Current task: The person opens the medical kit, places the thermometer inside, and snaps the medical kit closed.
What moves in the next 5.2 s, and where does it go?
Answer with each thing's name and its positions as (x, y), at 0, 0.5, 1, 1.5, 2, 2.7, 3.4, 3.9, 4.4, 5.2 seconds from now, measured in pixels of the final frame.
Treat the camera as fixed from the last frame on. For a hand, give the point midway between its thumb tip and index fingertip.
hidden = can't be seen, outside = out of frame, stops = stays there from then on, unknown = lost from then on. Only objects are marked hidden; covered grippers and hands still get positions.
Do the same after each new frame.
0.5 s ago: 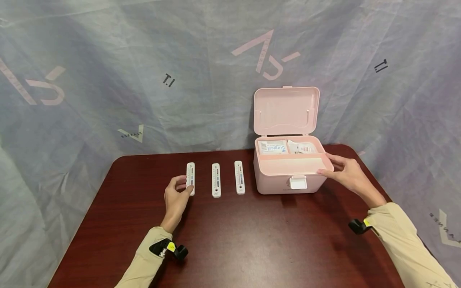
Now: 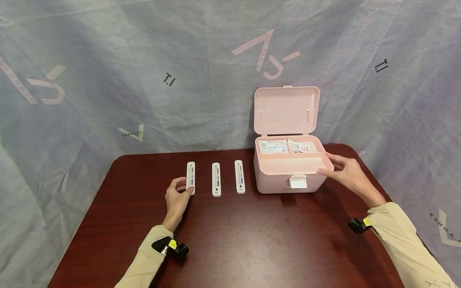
white thermometer: (191, 178) (191, 178) (191, 177) (191, 177) (191, 177) (193, 175) (199, 174) (203, 173) (206, 172) (214, 168)
left hand: (189, 183) (189, 184) (191, 182) (192, 185) (190, 184) (191, 184) (197, 182) (199, 182) (202, 180) (210, 177)

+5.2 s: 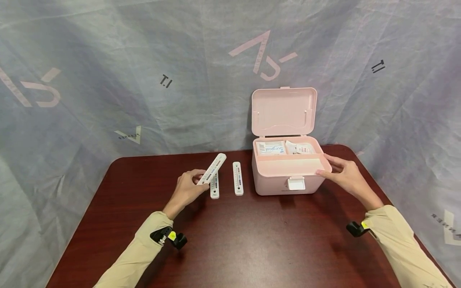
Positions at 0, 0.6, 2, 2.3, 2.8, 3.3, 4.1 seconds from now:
white thermometer: (212, 170) (220, 167) (233, 164) (237, 163) (243, 162) (251, 161) (260, 158)
left hand: (207, 179) (214, 176) (228, 172) (232, 172) (237, 170) (246, 168) (252, 164)

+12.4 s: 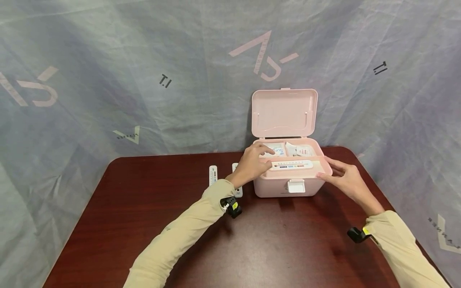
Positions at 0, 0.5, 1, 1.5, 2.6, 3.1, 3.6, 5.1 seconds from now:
left hand: (272, 158) (267, 157) (261, 157) (253, 159) (242, 166) (237, 170) (233, 173) (220, 180)

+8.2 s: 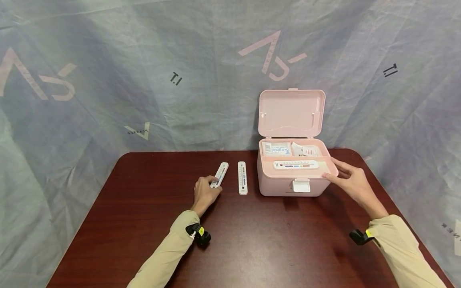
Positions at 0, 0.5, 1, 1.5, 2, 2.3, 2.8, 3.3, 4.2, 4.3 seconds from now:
white thermometer: (220, 175) (221, 173) (224, 170) (227, 167) (231, 165) (234, 162) (240, 159) (247, 158) (256, 160) (257, 160)
left hand: (220, 184) (220, 181) (223, 180) (226, 178) (229, 176) (232, 173) (237, 169) (241, 168) (249, 169) (250, 169)

